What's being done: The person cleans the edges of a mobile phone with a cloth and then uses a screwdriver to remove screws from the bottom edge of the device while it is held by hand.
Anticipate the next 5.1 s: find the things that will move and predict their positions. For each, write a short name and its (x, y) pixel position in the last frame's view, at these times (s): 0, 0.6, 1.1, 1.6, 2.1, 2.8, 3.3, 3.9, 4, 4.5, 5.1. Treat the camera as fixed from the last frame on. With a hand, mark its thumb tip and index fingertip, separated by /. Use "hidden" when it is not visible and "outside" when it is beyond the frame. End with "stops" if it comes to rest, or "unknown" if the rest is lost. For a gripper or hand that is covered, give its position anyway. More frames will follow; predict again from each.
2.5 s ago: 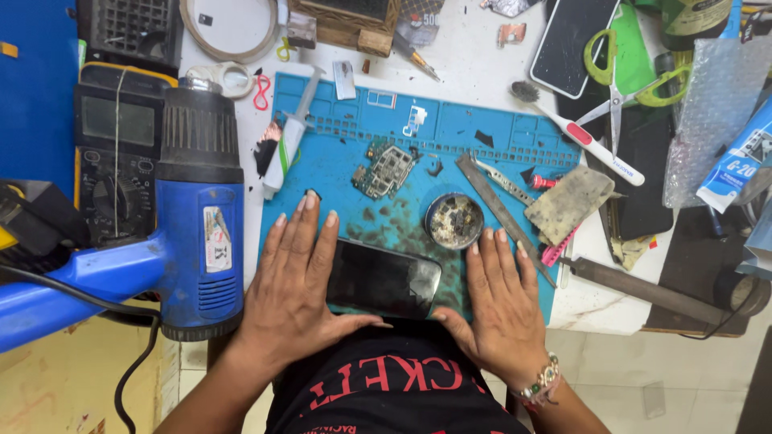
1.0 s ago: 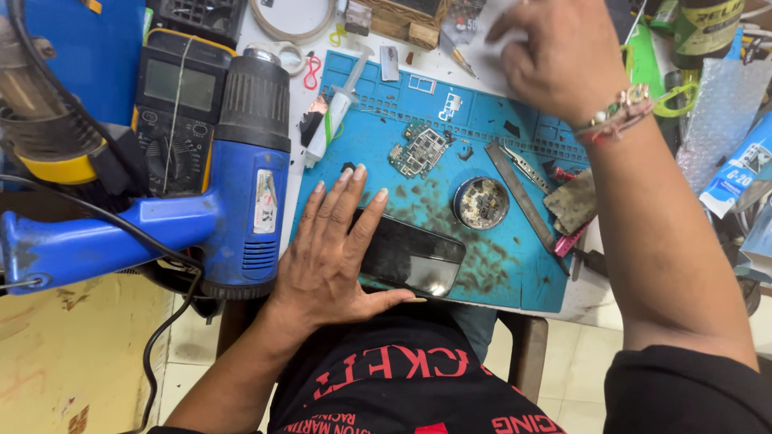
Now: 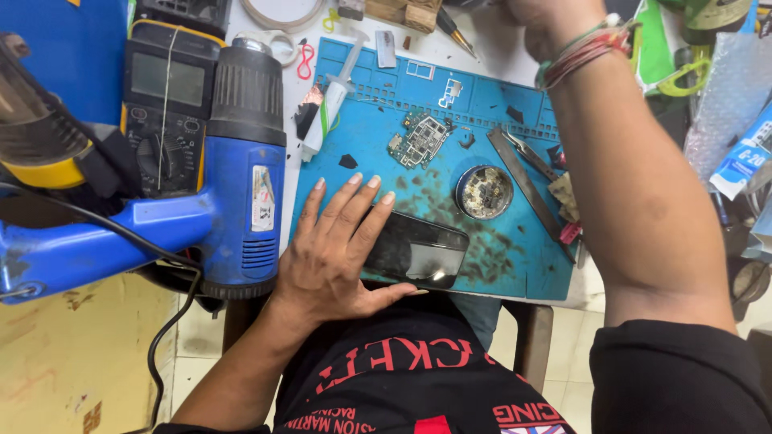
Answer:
clear plastic packet with yellow sheet: hidden hidden hidden (730, 119) (741, 133) (725, 141) stops
left hand: (413, 291)/(387, 197) (415, 291)/(387, 197) (416, 291)/(388, 197) (414, 289)/(388, 199) (411, 287)/(388, 222) (413, 286)/(397, 209) (420, 280)/(389, 208) (411, 285)/(378, 212) (415, 287)/(377, 219) (321, 292)/(304, 274) (306, 287)/(268, 249)

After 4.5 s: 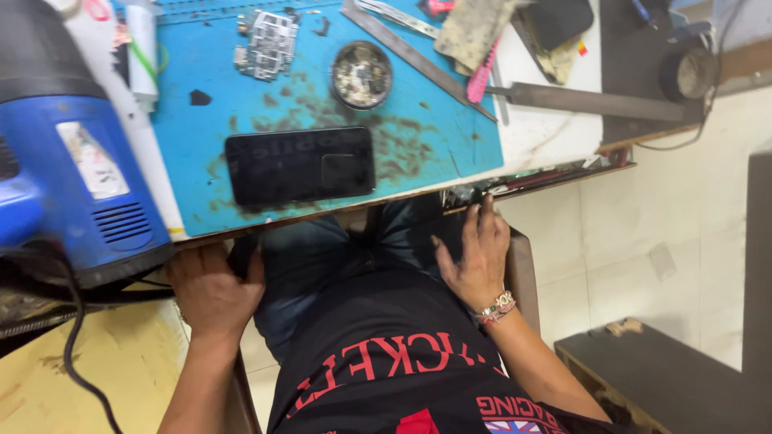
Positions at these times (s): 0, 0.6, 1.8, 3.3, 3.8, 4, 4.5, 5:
black smartphone: (300, 165) (300, 165) (300, 165) (300, 165) (300, 165) (300, 165) (302, 148) (318, 136)
silver precision screwdriver: hidden hidden hidden (367, 214) (400, 71) (390, 79) (366, 96) outside
round metal flux tin: (361, 75) (361, 75) (361, 75) (361, 75) (360, 20) (337, 13) stops
left hand: (263, 248)/(235, 234) (242, 247)/(186, 220) (266, 319)/(225, 298) (253, 238)/(212, 228) (378, 176)/(368, 176) (373, 156)/(364, 155) (352, 239)/(357, 219) (304, 147)/(279, 103)
right hand: (439, 240)/(475, 203) (413, 234)/(417, 223) (288, 255)/(277, 237) (382, 217)/(397, 175) (374, 94)/(377, 50) (357, 147)/(357, 66) (334, 158)/(339, 94) outside

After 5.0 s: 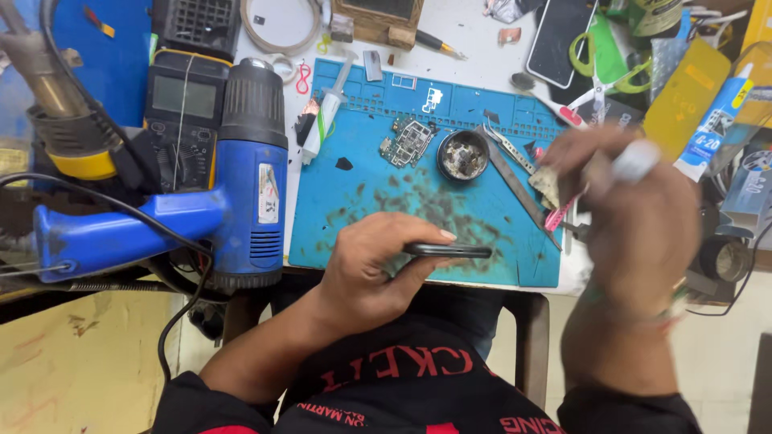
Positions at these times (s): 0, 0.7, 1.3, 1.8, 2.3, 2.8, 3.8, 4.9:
black smartphone: (444, 251) (447, 259) (432, 223) (398, 239) stops
silver precision screwdriver: (615, 171) (495, 9) (571, 186) (558, 223) (565, 225) (567, 233) (565, 241) (567, 247)
left hand: (440, 261)/(444, 235) (445, 257)/(444, 232) (453, 234)/(453, 189) (497, 244)/(493, 232) (507, 245)/(505, 227) (504, 239)/(500, 232) (503, 233)/(500, 223) (490, 260)/(474, 193)
right hand: (569, 171)/(552, 163) outside (592, 169)/(618, 152) (577, 208)/(599, 195) (582, 213)/(607, 200) (575, 228)/(615, 221) (582, 242)/(624, 227) (584, 248)/(626, 233)

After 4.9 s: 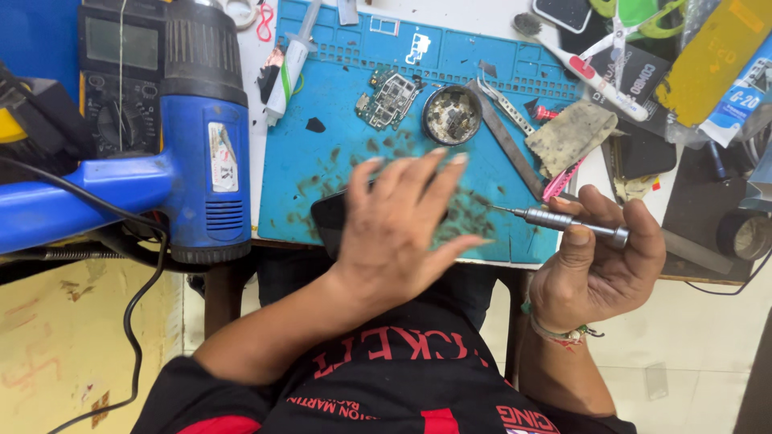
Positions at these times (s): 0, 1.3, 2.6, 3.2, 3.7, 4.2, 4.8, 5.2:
black smartphone: (374, 219) (447, 270) (441, 264) (438, 263) (438, 268) stops
silver precision screwdriver: (562, 223) (628, 296) (588, 300) (562, 305) (560, 288) (558, 304) (538, 302) (550, 307)
left hand: (471, 239)/(451, 162) (464, 284)/(469, 262) (459, 276)/(460, 258) (457, 276)/(458, 257) (455, 280)/(457, 263) (457, 287)/(458, 273) stops
right hand: (581, 225)/(635, 206) (668, 309)/outside (601, 322)/(706, 322) (536, 326)/(629, 291) (564, 322)/(568, 278) (553, 341)/(558, 294) (536, 330)/(562, 292) (546, 335)/(559, 298)

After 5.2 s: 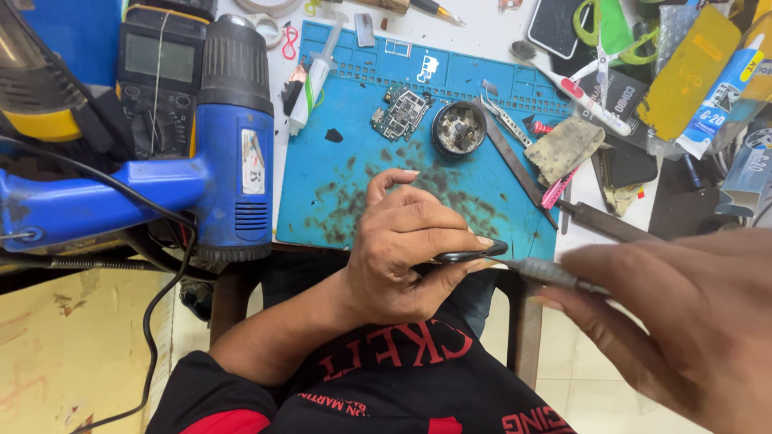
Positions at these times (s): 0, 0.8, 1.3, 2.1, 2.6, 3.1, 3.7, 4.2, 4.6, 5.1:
black smartphone: (463, 253) (464, 260) (458, 262) (454, 260) (425, 240) (419, 236) (416, 240) (421, 246) (415, 233) (433, 231)
silver precision screwdriver: (567, 280) (551, 280) (517, 279) (533, 287) (590, 188) (495, 242) (490, 256) (489, 258) (471, 250) (491, 243)
left hand: (479, 266)/(483, 250) (479, 272)/(483, 257) (477, 271)/(478, 256) (467, 267)/(467, 250) (436, 254)/(431, 233) (408, 245)/(414, 220) (404, 245)/(412, 229) (407, 262)/(417, 229) (415, 234)/(403, 210) (429, 228)/(424, 215)
right hand: (564, 305)/(575, 271) (543, 309)/(558, 279) (538, 312)/(558, 276) (530, 308)/(548, 263) (578, 200)/(543, 200) (459, 244)/(451, 230) (450, 240)/(456, 225) (432, 249)/(459, 236) (439, 265)/(449, 220) (452, 249)/(447, 230)

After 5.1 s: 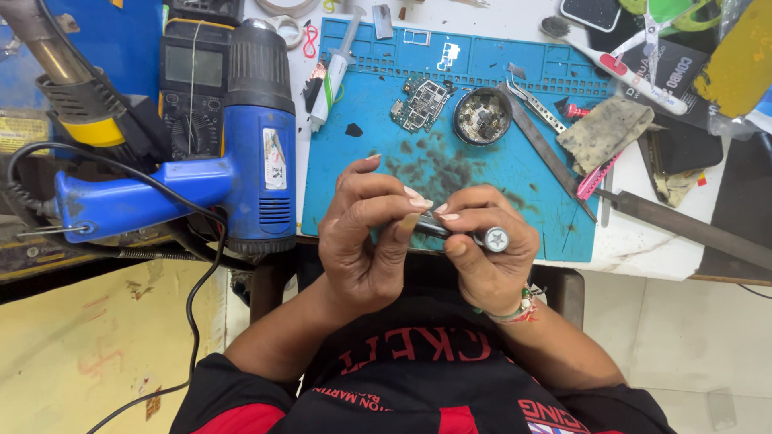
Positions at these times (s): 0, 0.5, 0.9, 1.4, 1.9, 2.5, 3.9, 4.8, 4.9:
black smartphone: (429, 227) (414, 237) (403, 227) (399, 225) (408, 222) (411, 226) (442, 237) stops
silver precision screwdriver: (493, 240) (440, 259) (425, 237) (421, 248) (431, 256) (593, 220) (563, 215) (554, 214) (557, 218)
left hand: (422, 223)/(415, 211) (407, 246)/(410, 223) (381, 233)/(387, 213) (376, 236)/(377, 224) (384, 243)/(381, 218) (445, 244)/(444, 213) (465, 247)/(471, 225) stops
right hand: (451, 246)/(450, 226) (454, 252)/(430, 215) (442, 232)/(420, 201) (433, 241)/(411, 214) (443, 252)/(426, 220) (570, 213)/(596, 189) (584, 220)/(623, 188) (565, 215)/(619, 185) (564, 220)/(625, 190)

